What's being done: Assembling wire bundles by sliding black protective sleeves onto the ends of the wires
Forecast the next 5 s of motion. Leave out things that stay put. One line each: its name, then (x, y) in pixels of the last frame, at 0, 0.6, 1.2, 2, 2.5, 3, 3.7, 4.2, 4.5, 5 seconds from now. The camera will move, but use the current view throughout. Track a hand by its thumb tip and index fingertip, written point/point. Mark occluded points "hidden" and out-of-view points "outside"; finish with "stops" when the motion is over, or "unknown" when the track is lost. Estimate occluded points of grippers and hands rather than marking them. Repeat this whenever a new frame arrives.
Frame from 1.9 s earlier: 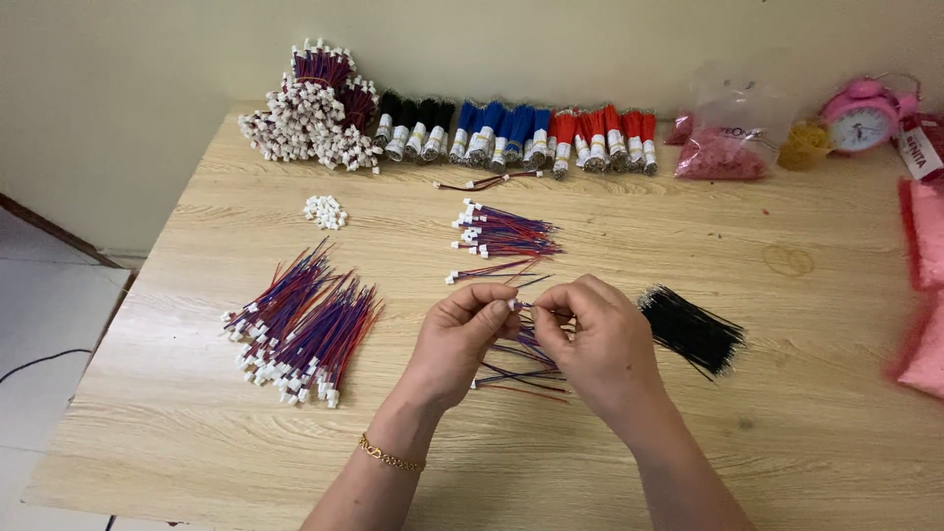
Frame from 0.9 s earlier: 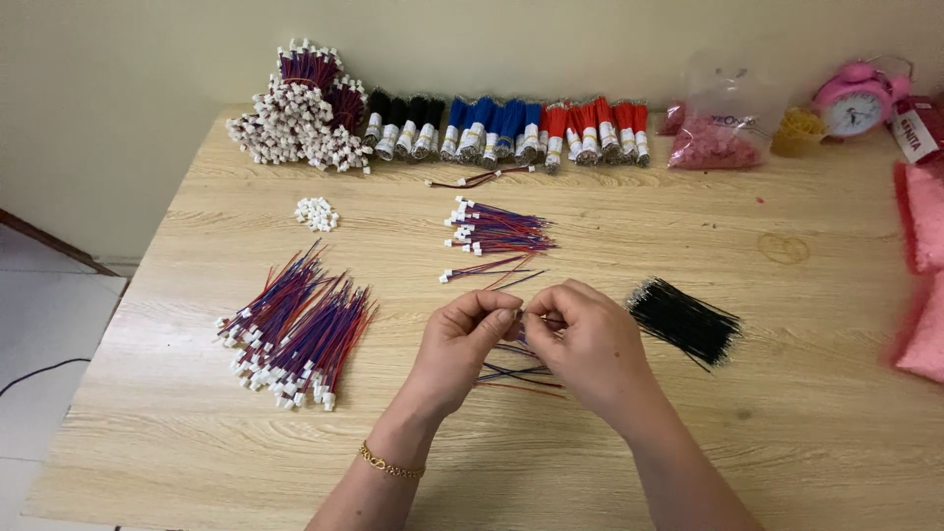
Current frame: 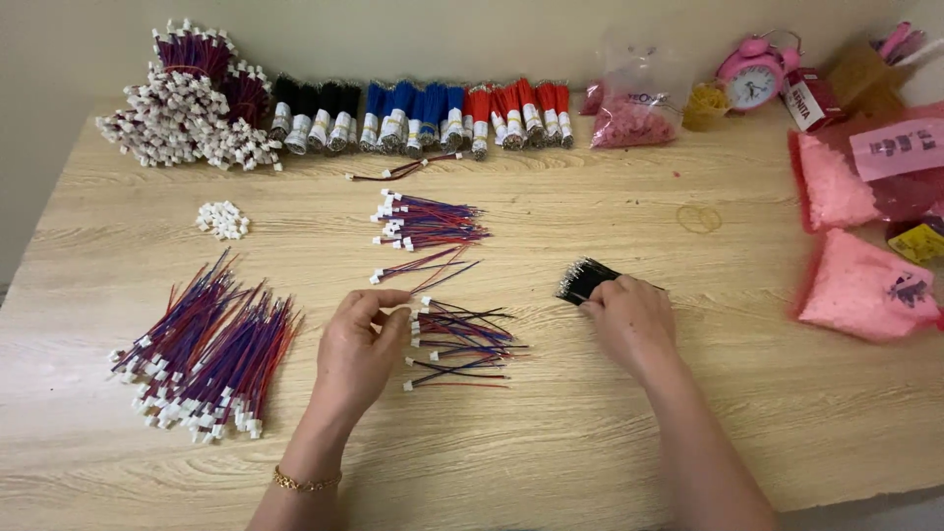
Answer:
red and blue wire with white connector: (441, 277) (441, 277) (441, 277) (410, 278) (426, 318) (440, 318) (449, 319) stops
small bunch of black wires: hidden (621, 265) (810, 241) (483, 294) (485, 297) (491, 300) (488, 304) stops
left hand: (404, 315)/(408, 302) (591, 377)/(593, 312) (636, 375)/(610, 294) (404, 295)/(402, 289) (440, 303)/(446, 295) (432, 298)/(450, 298) (436, 297)/(456, 302) stops
right hand: (587, 305)/(595, 305) (625, 276)/(627, 272) (793, 240)/(790, 251) (479, 301)/(473, 290) (469, 306)/(470, 298) (467, 314)/(471, 307) (469, 316)/(473, 313) (469, 320)/(472, 321) stops

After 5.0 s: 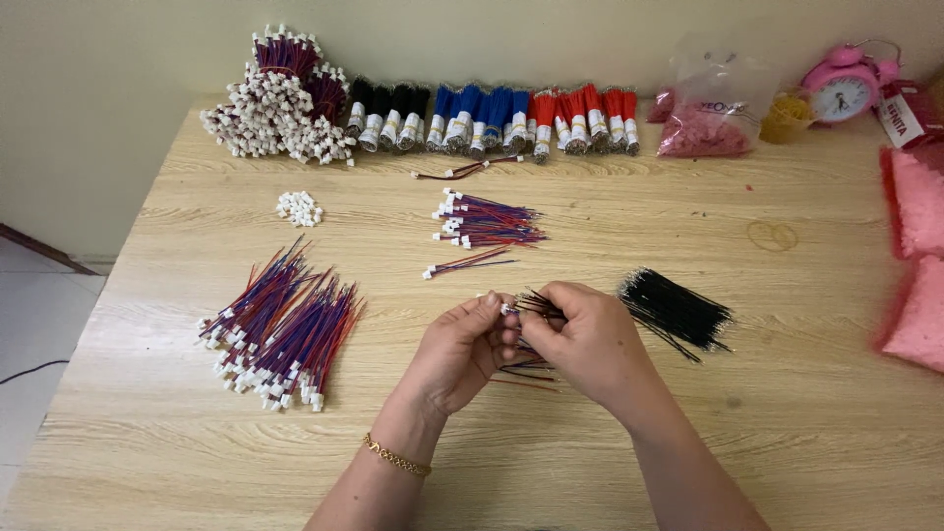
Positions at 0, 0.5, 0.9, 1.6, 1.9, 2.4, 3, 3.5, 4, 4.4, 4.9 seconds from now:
red and blue wire with white connector: (472, 264) (472, 264) (472, 264) (472, 264) (464, 254) (512, 299) (513, 303) (517, 309) (515, 305) hidden hidden
small bunch of black wires: (541, 307) (538, 306) (536, 306) (559, 275) (551, 290) (551, 299) (552, 300) (546, 306) (537, 305) (553, 277) (549, 290)
left hand: (495, 297)/(514, 302) (499, 298)/(515, 303) (502, 302)/(516, 308) (440, 277)/(425, 258) (435, 266)/(430, 255) (514, 293)/(515, 287) (500, 293)/(511, 291) (497, 287)/(514, 299) (507, 295)/(520, 305) (475, 293)/(476, 284) (440, 280)/(436, 274)
right hand: (530, 320)/(534, 319) (527, 320)/(535, 324) (521, 318)/(526, 321) (553, 280)/(542, 283) (538, 291)/(533, 292) (534, 304)/(528, 301) (531, 304)/(535, 303) (529, 309)/(534, 308) (523, 309)/(528, 308) (540, 284)/(535, 292) (537, 291)/(534, 299)

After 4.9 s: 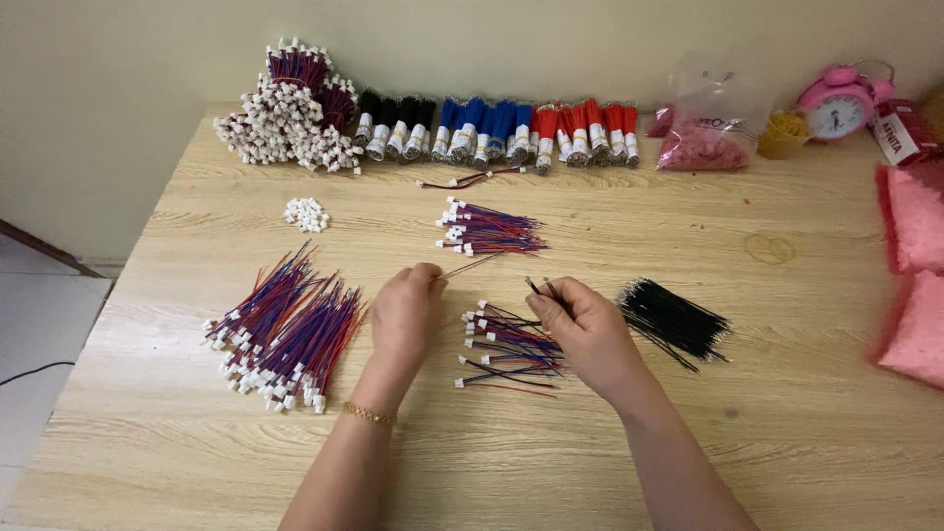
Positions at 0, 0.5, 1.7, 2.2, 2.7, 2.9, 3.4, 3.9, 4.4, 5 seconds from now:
red and blue wire with white connector: (462, 267) (517, 306) (516, 313) (521, 313) (519, 311) (512, 306) hidden hidden hidden hidden
red and blue wire with white connector: hidden hidden hidden hidden hidden hidden (494, 254) (498, 273) (514, 297) (522, 302)
small bunch of black wires: (549, 295) (548, 307) (546, 306) (546, 304) (542, 302) (538, 289) (566, 272) (538, 288) (549, 297) (549, 299)
left hand: (442, 285)/(438, 279) (514, 305)/(515, 301) (496, 310)/(504, 301) (501, 310)/(508, 301) (512, 306)/(518, 297) (507, 310)/(512, 301) (475, 262)/(470, 254) (487, 278)/(490, 269) (509, 296)/(510, 295) (501, 294)/(512, 288)
right hand: (537, 296)/(534, 304) (529, 318)/(527, 314) (524, 313)/(528, 310) (528, 311)/(532, 308) (524, 310)/(526, 314) (537, 293)/(530, 307) (566, 276)/(557, 284) (533, 294)/(530, 287) (530, 299)/(527, 293) (534, 299)/(539, 300)

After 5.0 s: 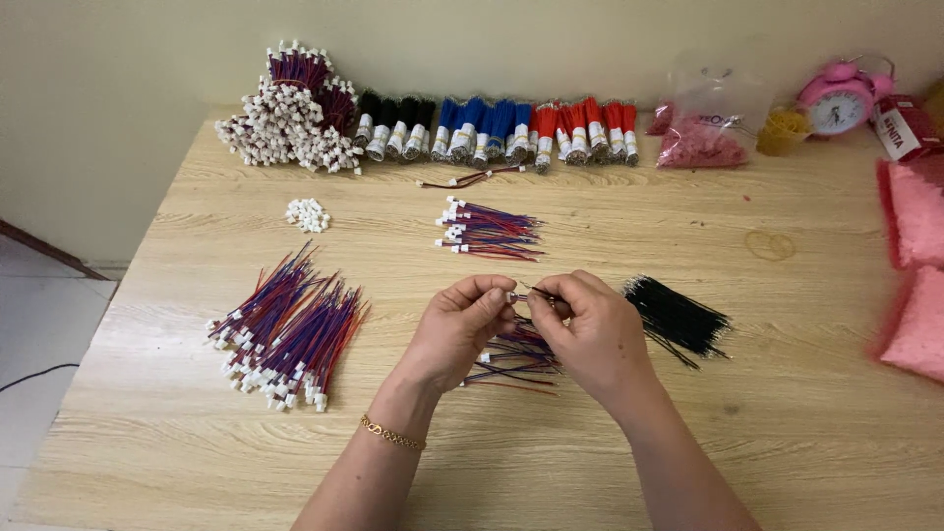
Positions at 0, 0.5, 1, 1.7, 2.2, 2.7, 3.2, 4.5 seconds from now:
red and blue wire with white connector: hidden hidden hidden (491, 253) (514, 285) (516, 301) (519, 303) (534, 274)
small bunch of black wires: (547, 296) (545, 297) (539, 280) (558, 280) (548, 288) (552, 296) (552, 295) (560, 273)
left hand: (501, 292)/(512, 285) (506, 296)/(514, 289) (497, 290)/(503, 287) (468, 255)/(465, 254) (510, 290)/(512, 279) (507, 300)/(509, 296) (499, 300)/(507, 290) (460, 259)/(455, 250)
right hand: (533, 296)/(538, 297) (527, 300)/(530, 303) (536, 284)/(523, 296) (543, 279)/(535, 280) (533, 290)/(528, 292) (531, 302)/(527, 300) (524, 307)/(528, 304) (555, 280)/(540, 280)

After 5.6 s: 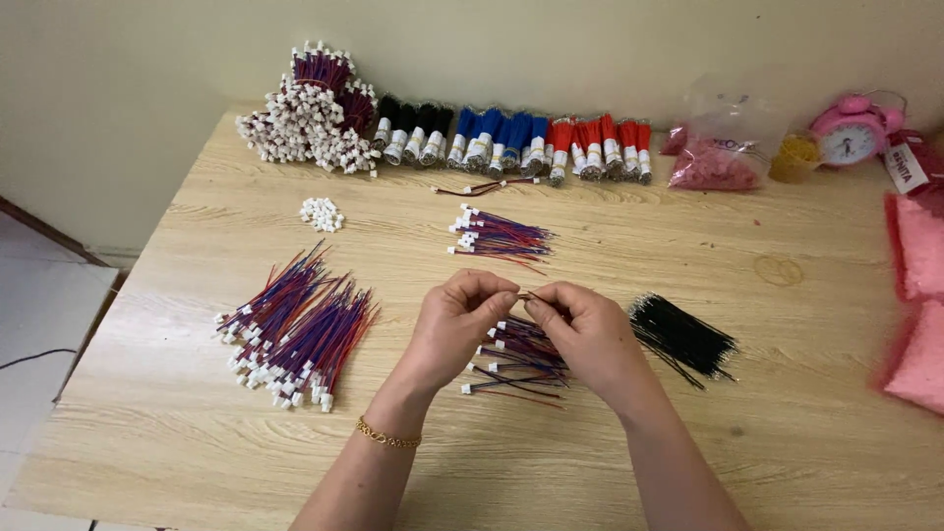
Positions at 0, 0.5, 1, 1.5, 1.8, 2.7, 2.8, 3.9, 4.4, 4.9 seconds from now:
red and blue wire with white connector: (488, 254) (488, 254) (488, 254) (488, 254) (488, 254) (492, 254) (489, 258) (533, 302) stops
small bunch of black wires: (549, 302) (555, 296) (552, 301) (554, 299) (550, 303) (559, 273) (548, 295) (556, 309) stops
left hand: (511, 295)/(514, 287) (504, 298)/(510, 284) (507, 299)/(512, 286) (508, 299)/(514, 286) (512, 300)/(516, 288) (460, 258)/(452, 250) (456, 262)/(451, 255) (505, 297)/(514, 284) (512, 301)/(520, 292) (520, 300)/(526, 291)
right hand: (533, 306)/(528, 307) (539, 301)/(538, 304) (539, 302)/(540, 307) (541, 302)/(541, 308) (537, 305)/(540, 311) (554, 285)/(557, 290) (543, 297)/(546, 300) (540, 306)/(542, 313) (546, 306)/(548, 314) (538, 304)/(540, 310)

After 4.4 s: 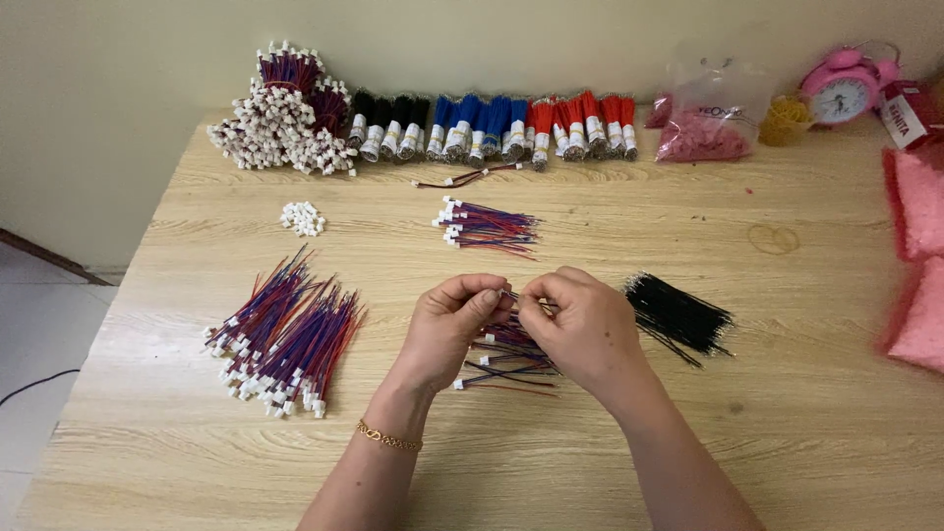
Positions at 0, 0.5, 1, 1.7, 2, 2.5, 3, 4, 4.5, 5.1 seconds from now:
red and blue wire with white connector: hidden hidden hidden hidden hidden hidden (487, 244) (487, 269) (501, 274) (500, 281)
small bunch of black wires: hidden hidden hidden (672, 310) (679, 286) (622, 286) (564, 286) (542, 293) (530, 270) (528, 277)
left hand: (494, 294)/(501, 284) (502, 292)/(508, 282) (514, 302)/(503, 285) (515, 364)/(502, 323) (546, 352)/(540, 312) (580, 296)/(580, 258) (463, 248)/(458, 239) (466, 276)/(458, 263) (491, 281)/(488, 263) (481, 281)/(485, 264)
right hand: (524, 297)/(527, 305) (518, 295)/(521, 301) (639, 337)/(656, 323) (667, 321)/(665, 328) (685, 298)/(686, 305) (572, 320)/(560, 324) (548, 292)/(546, 290) (524, 296)/(517, 294) (510, 273)/(510, 268) (507, 285)/(514, 288)

